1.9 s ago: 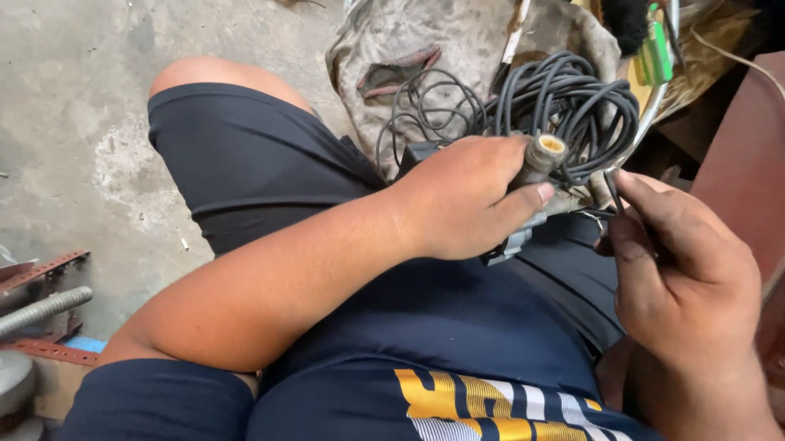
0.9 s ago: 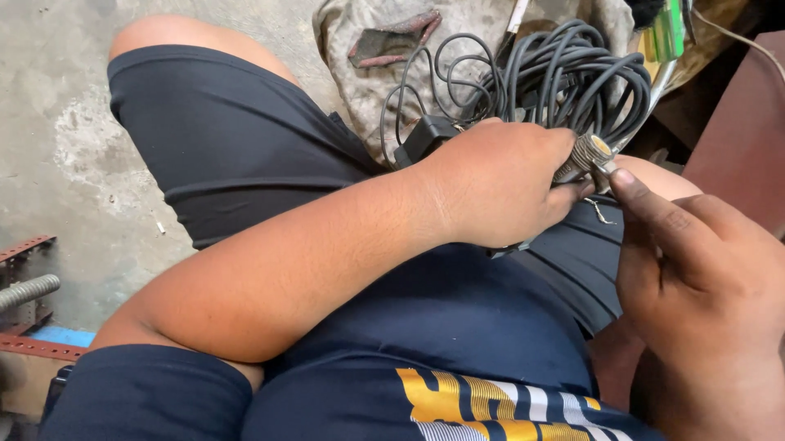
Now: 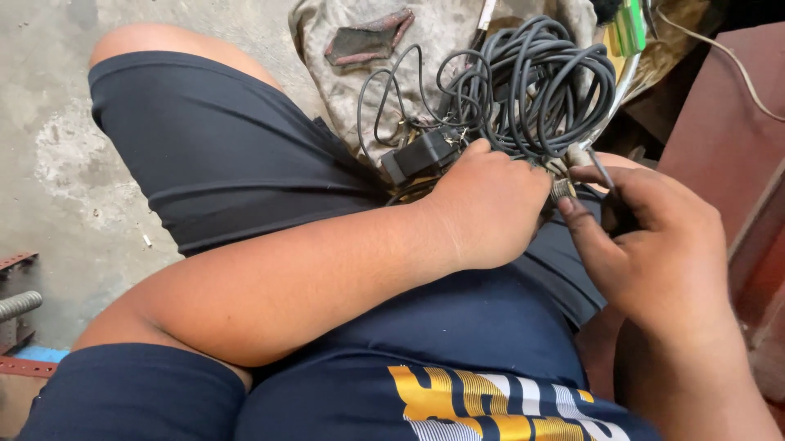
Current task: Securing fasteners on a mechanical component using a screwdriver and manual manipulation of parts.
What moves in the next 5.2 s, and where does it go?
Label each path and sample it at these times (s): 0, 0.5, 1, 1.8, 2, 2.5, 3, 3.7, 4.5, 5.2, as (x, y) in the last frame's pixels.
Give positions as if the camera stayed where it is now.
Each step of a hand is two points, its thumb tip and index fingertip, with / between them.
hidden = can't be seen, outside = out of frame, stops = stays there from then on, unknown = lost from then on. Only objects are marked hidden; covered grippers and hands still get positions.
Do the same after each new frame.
metal pump housing with threaded pipe: (552, 194) (553, 186) (542, 185) (524, 216) (520, 211) (471, 228) (446, 201) (459, 184) (443, 216) (481, 223)
red-handled screwdriver: (611, 190) (620, 194) (634, 177) (575, 154) (591, 158) (592, 188) (543, 151) (560, 166) (511, 222) (535, 233)
left hand: (536, 209)/(527, 205) (546, 207)/(529, 199) (554, 206)/(516, 197) (535, 240)/(502, 217) (532, 235)/(494, 218) (500, 267)/(452, 212) (474, 231)/(493, 210) (470, 216)/(464, 179) (445, 236)/(460, 218) (474, 238)/(477, 211)
right hand: (571, 205)/(579, 166) (599, 180)/(606, 179) (619, 174)/(625, 176) (536, 186)/(551, 199) (555, 173)/(561, 197) (529, 216)/(513, 188) (490, 168)/(478, 172) (497, 174)/(487, 135) (499, 217)/(489, 218) (541, 242)/(553, 225)

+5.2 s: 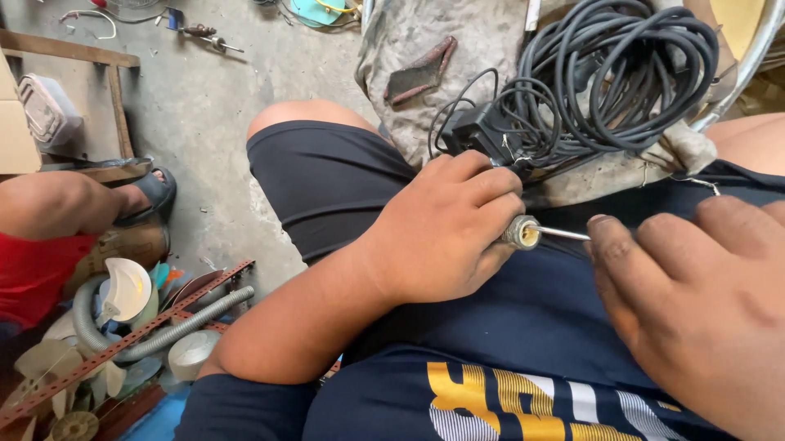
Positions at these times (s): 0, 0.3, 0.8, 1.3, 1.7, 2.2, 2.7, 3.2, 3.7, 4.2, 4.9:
metal pump housing with threaded pipe: (515, 229) (509, 226) (502, 230) (532, 241) (531, 241) (528, 237) (537, 241) (535, 235) (545, 235) (540, 232) (541, 229)
red-handled screwdriver: (577, 236) (561, 229) (545, 225) (555, 245) (576, 251) (563, 249) (577, 261) (603, 257) (592, 251) (577, 234) (589, 234)
left hand: (512, 244)/(507, 217) (506, 239)/(499, 218) (502, 241)/(500, 215) (518, 250)/(509, 230) (523, 253)/(515, 229) (517, 253)/(509, 227) (524, 255)/(521, 226) (524, 245)/(519, 221) (540, 246)/(528, 224) (539, 239)/(530, 224) (537, 236)/(530, 219)
right hand: (583, 246)/(600, 226) (573, 242)/(586, 230) (559, 229)/(563, 219) (604, 266)/(602, 260) (585, 264)/(644, 273) (571, 271)/(615, 286) (595, 272)/(615, 293) (611, 271)/(663, 298) (645, 268)/(639, 284) (592, 255)/(643, 275) (604, 248)/(665, 283)

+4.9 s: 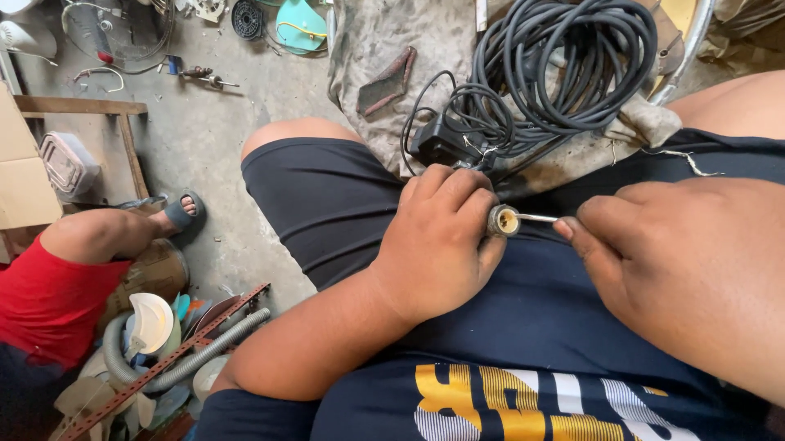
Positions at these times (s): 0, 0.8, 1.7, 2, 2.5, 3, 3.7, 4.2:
metal pump housing with threaded pipe: (500, 219) (500, 183) (498, 160) (498, 166) (391, 185) (407, 147) (402, 148) (413, 133)
red-handled screwdriver: (549, 219) (563, 165) (617, 110) (599, 121) (579, 153) (556, 103) (479, 170) (484, 173)
coiled black cable with switch box: (552, 76) (552, 76) (552, 76) (552, 76) (539, 68) (555, 56) (537, 64) (538, 60)
left hand: (498, 226)/(488, 211) (515, 207)/(491, 181) (520, 178)/(479, 162) (505, 189)/(487, 155) (367, 168)/(354, 147) (337, 82)/(338, 89) (389, 104)/(366, 100) (428, 116)/(403, 105)
right hand: (564, 230)/(627, 258) (517, 188)/(505, 157) (617, 125)/(609, 110) (601, 128)/(595, 118) (548, 172)/(544, 140) (560, 124)/(539, 72) (522, 179)/(487, 157) (515, 181)/(508, 173)

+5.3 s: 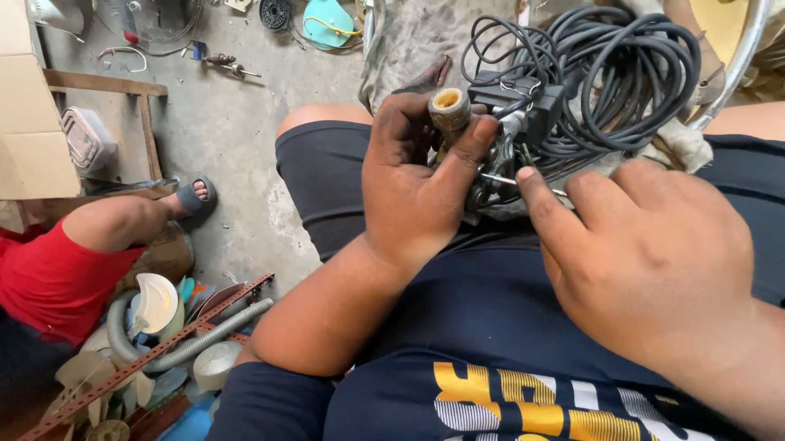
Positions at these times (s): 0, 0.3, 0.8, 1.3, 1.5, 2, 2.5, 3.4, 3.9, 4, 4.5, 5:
metal pump housing with threaded pipe: (478, 153) (485, 156) (492, 159) (467, 158) (437, 164) (434, 198) (464, 157) (564, 134) (572, 112) (565, 106) (405, 105) (425, 116)
red-handled screwdriver: (521, 185) (506, 185) (523, 190) (609, 168) (681, 154) hidden hidden hidden hidden hidden (593, 110) (506, 52)
coiled black cable with switch box: (599, 86) (605, 85) (614, 86) (621, 84) (610, 94) (595, 106) (608, 80) (611, 57) (640, 62) (652, 60) (525, 119) (525, 119)
left hand: (484, 126)/(446, 117) (491, 131)/(454, 122) (501, 132)/(460, 126) (442, 118)/(418, 105) (376, 96)/(372, 105) (396, 129)/(388, 110) (384, 93)/(401, 73) (575, 231)/(501, 102) (569, 218)/(460, 117) (559, 201)/(457, 110) (399, 137)/(379, 75) (410, 138)/(412, 85)
right hand: (549, 205)/(527, 179) (551, 229)/(529, 177) (549, 221)/(522, 184) (628, 186)/(621, 154) (664, 177)/(672, 141) (622, 180)/(641, 76) (598, 104)/(602, 80) (625, 80)/(613, 74) (642, 93)/(626, 78) (638, 95)/(619, 80) (612, 134)/(596, 101) (551, 41)/(524, 33)

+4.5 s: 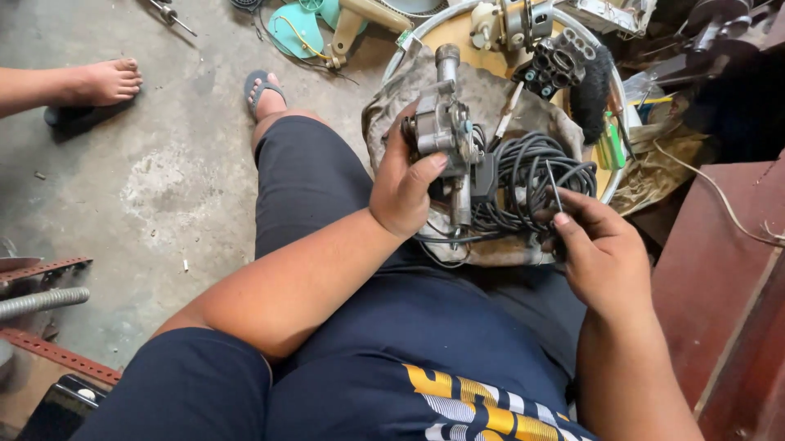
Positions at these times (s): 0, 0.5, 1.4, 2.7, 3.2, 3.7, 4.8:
metal pump housing with threaded pipe: (444, 135) (444, 151) (449, 161) (524, 212) (527, 225) (522, 228) (511, 188)
red-handled screwdriver: (557, 196) (502, 137) (511, 130) stops
metal valve block with three ports: (558, 62) (558, 62) (572, 108) (601, 227) (590, 244) (586, 250) (589, 222)
left hand: (436, 156)/(426, 102) (439, 161)/(431, 124) (454, 191)/(441, 131) (528, 271)/(511, 168) (532, 289)/(518, 176) (531, 281)/(516, 181) (490, 205)/(495, 148)
right hand: (561, 216)/(553, 192) (529, 143)/(513, 130) (577, 128)/(593, 129) (583, 236)/(652, 256) (551, 279)/(639, 285) (542, 291)/(631, 289) (570, 259)/(637, 257)

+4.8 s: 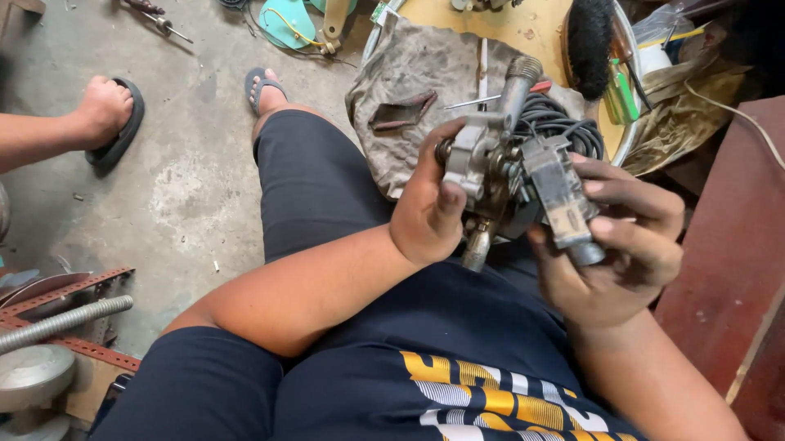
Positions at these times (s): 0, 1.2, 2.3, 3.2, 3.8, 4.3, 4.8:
metal pump housing with threaded pipe: (481, 165) (482, 176) (495, 173) (500, 222) stops
metal valve block with three ports: (554, 196) (526, 194) (530, 204) (509, 268) (488, 251) stops
left hand: (452, 188)/(465, 123) (455, 173)/(488, 141) (514, 245)/(490, 139) (489, 288)/(498, 201) (489, 260)/(497, 186) (493, 263)/(493, 199) (491, 258)/(492, 195)
right hand: (540, 237)/(605, 230) (497, 241)/(573, 192) (503, 243)/(536, 232) (498, 279)/(519, 165) (498, 259)/(519, 183) (497, 267)/(518, 193) (494, 258)/(513, 191)

